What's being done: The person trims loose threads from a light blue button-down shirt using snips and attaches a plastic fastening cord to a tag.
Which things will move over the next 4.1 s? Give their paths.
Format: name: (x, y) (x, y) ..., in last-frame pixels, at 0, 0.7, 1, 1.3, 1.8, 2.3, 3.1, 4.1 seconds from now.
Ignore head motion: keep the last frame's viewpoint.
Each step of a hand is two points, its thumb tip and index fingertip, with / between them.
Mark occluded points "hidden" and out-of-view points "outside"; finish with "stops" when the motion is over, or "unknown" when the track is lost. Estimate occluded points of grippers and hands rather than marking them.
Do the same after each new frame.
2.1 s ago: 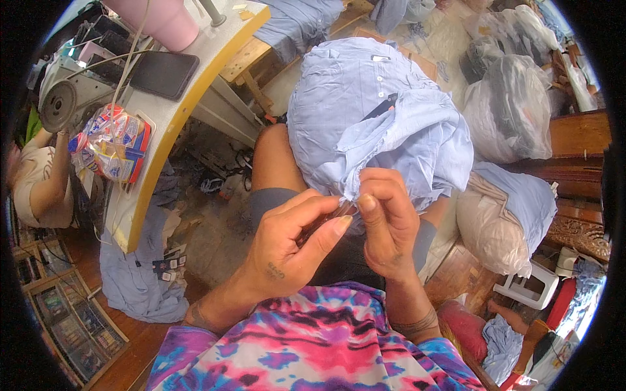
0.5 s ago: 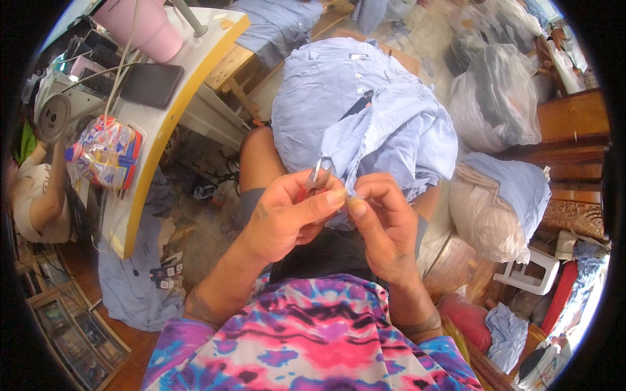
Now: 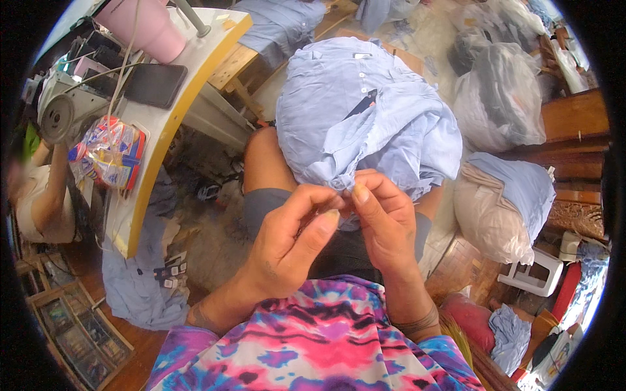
red-handled thread snips: (321, 209) (316, 208) (316, 210) (314, 211) (315, 205) (308, 190) (306, 196) (325, 215)
left hand: (333, 219)/(335, 204) (332, 215)/(338, 202) (331, 213)/(335, 203) (327, 214)/(331, 203) (324, 213)/(327, 200) (333, 193)/(334, 193) (331, 199)/(336, 196) (340, 224)/(342, 204)
right hand: (360, 189)/(348, 190) (355, 193)/(346, 190) (353, 195)/(346, 191) (350, 195)/(343, 191) (347, 194)/(339, 193) (355, 202)/(348, 204) (368, 203)/(360, 202) (363, 196)/(354, 195)

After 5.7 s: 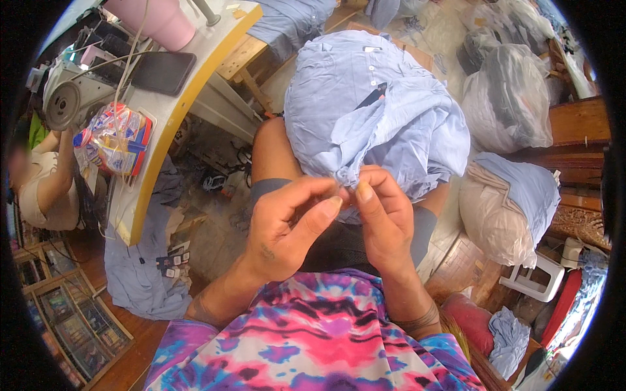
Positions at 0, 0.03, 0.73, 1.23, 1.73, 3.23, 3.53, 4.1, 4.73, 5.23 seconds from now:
light blue button-down shirt: (397, 129) (397, 129) (406, 133) (414, 137) (421, 139) (405, 133) (404, 134) (403, 136) stops
red-handled thread snips: (315, 203) (318, 196) (325, 177) (334, 213) (334, 198) (338, 217) (338, 217) (337, 219) (329, 219) (321, 209)
left hand: (336, 205)/(337, 190) (334, 204)/(334, 189) (341, 183)/(348, 195) (365, 208)/(358, 219) (370, 198)/(359, 215) (352, 225)/(346, 197) (355, 227)/(346, 201) (351, 228)/(344, 206) (348, 225)/(340, 205) (344, 210)/(337, 204)
right hand: (364, 188)/(354, 188) (365, 188)/(354, 188) (374, 194)/(364, 194) (383, 210)/(379, 209) (396, 212)/(393, 211) (386, 195)/(372, 199) (383, 197)/(372, 202) (378, 197)/(368, 202) (371, 199)/(361, 204) (370, 192)/(356, 200)

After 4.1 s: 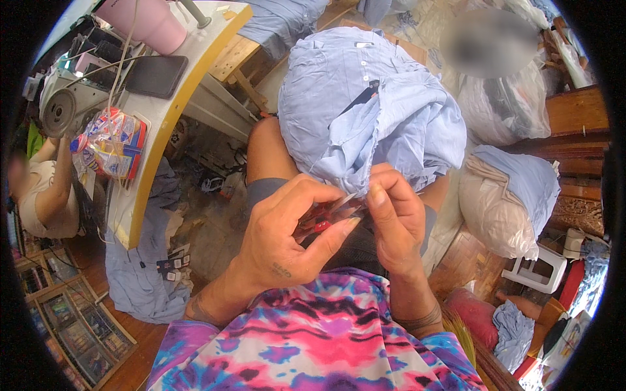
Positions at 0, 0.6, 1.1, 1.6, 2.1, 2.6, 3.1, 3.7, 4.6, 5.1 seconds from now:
light blue button-down shirt: (395, 127) (391, 127) (391, 126) (390, 126) (387, 123) (384, 123) (383, 124) (390, 130) (406, 133) (406, 130)
red-handled thread snips: (331, 215) (323, 215) (315, 205) (309, 186) (296, 186) (302, 175) (297, 189) (302, 174) (330, 176) (334, 175)
left hand: (346, 224)/(338, 201) (343, 221)/(333, 200) (338, 205)/(330, 199) (340, 184)/(337, 180) (326, 183)/(315, 171) (328, 173)/(327, 177) (323, 195)/(322, 177) (329, 177)/(333, 186) (357, 187)/(360, 190) (353, 184)/(361, 188)
right hand: (372, 191)/(362, 197) (365, 193)/(354, 198) (363, 185)/(350, 195) (354, 188)/(348, 189) (348, 182)/(346, 181) (341, 180)/(346, 179) (355, 175)/(347, 183) (352, 204)/(351, 162) (386, 189)/(379, 183) (390, 188)/(382, 179)

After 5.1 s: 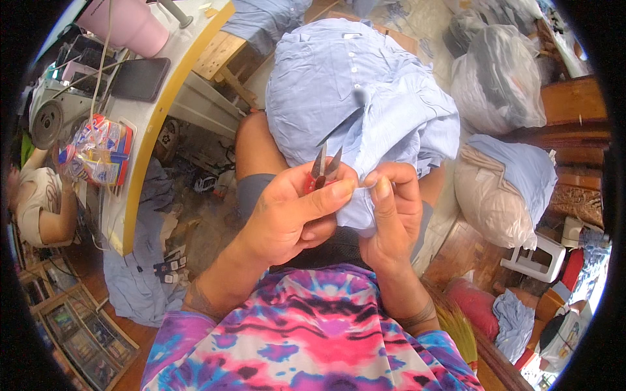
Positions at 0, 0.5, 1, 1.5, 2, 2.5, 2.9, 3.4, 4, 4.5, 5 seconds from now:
light blue button-down shirt: (395, 123) (389, 128) (393, 127) (392, 124) (380, 124) (379, 123) (378, 124) (374, 124) (370, 123) (371, 123) (375, 121)
red-handled thread snips: (320, 173) (329, 211) (333, 196) (320, 178) (327, 221) (333, 215) (330, 216) (318, 215) (300, 212) (298, 183) (321, 213)
left hand: (340, 182)/(350, 185) (356, 200)/(356, 189) (363, 204)/(362, 202) (344, 188)/(355, 186) (350, 234)/(347, 205) (350, 229)/(346, 202) (349, 226)/(345, 203) (336, 216)/(337, 210) (327, 215)/(325, 197) (320, 192)/(327, 196) (334, 225)/(340, 196)
right hand: (380, 184)/(372, 175) (388, 205)/(381, 202) (388, 201)/(379, 203) (391, 189)/(376, 190) (381, 189)/(364, 189) (374, 192)/(361, 186) (365, 193)/(359, 185) (344, 195)/(354, 186) (354, 188)/(355, 185) (354, 190)/(349, 192) (370, 177)/(359, 175)

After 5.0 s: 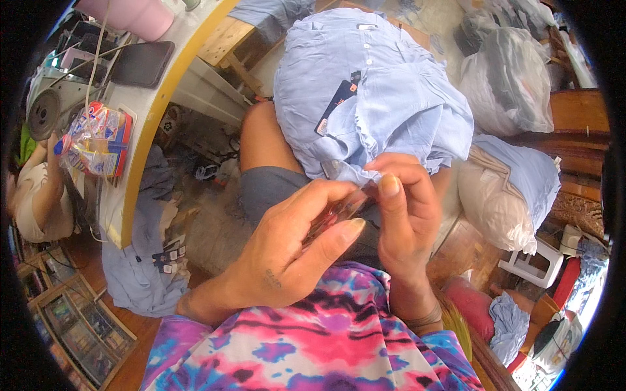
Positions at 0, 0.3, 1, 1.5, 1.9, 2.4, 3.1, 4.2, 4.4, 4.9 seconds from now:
light blue button-down shirt: (396, 119) (395, 119) (393, 119) (390, 118) (400, 112) (420, 116) (418, 128) (422, 133) stops
red-handled thread snips: (335, 214) (341, 214) (331, 215) (327, 202) (309, 187) (309, 175) (321, 203) (334, 181) (329, 177) (320, 196)
left hand: (349, 228)/(355, 196) (360, 233)/(356, 193) (349, 230)/(346, 199) (336, 220)/(345, 199) (346, 192)/(343, 183) (341, 191)/(343, 191) (352, 196)/(355, 190) (363, 185)/(363, 190) (360, 180)/(361, 185) (365, 205)/(360, 186)
right hand: (388, 178)/(376, 175) (379, 185)/(377, 176) (366, 188)/(369, 179) (355, 188)/(361, 179) (364, 195)/(364, 188) (371, 201)/(364, 195) (371, 209)/(375, 199) (383, 204)/(370, 201) (390, 194)/(371, 195) (403, 193)/(382, 194)

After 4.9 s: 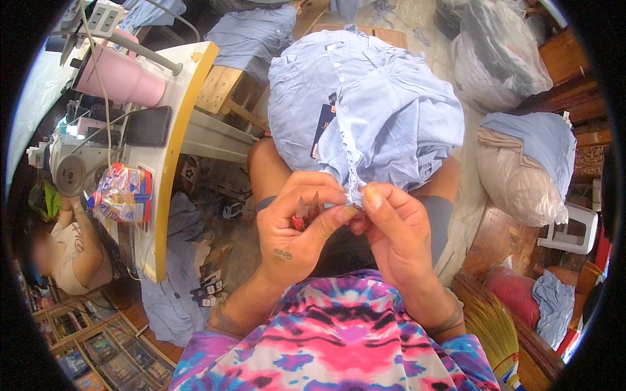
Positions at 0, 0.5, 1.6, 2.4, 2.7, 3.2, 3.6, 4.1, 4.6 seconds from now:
light blue button-down shirt: (385, 131) (381, 131) (368, 131) (368, 132) (367, 133) (369, 131) (374, 130) (373, 122) (370, 121)
red-handled thread snips: (304, 213) (330, 230) (317, 222) (319, 217) (320, 218) (298, 206) (292, 191) (278, 183) (282, 188)
left hand: (346, 213)/(338, 198) (337, 245)/(341, 210) (319, 229)/(331, 210) (307, 227)/(328, 208) (304, 225)/(332, 220) (326, 205)/(322, 189) (310, 195)/(323, 199) (301, 184)/(308, 188) (309, 185)/(316, 186)
right hand: (375, 196)/(357, 201) (365, 200)/(351, 197) (340, 213)/(336, 204) (340, 213)/(333, 206) (341, 212)/(332, 206) (351, 200)/(340, 197) (355, 193)/(341, 197) (335, 205)/(334, 176) (346, 190)/(336, 182)

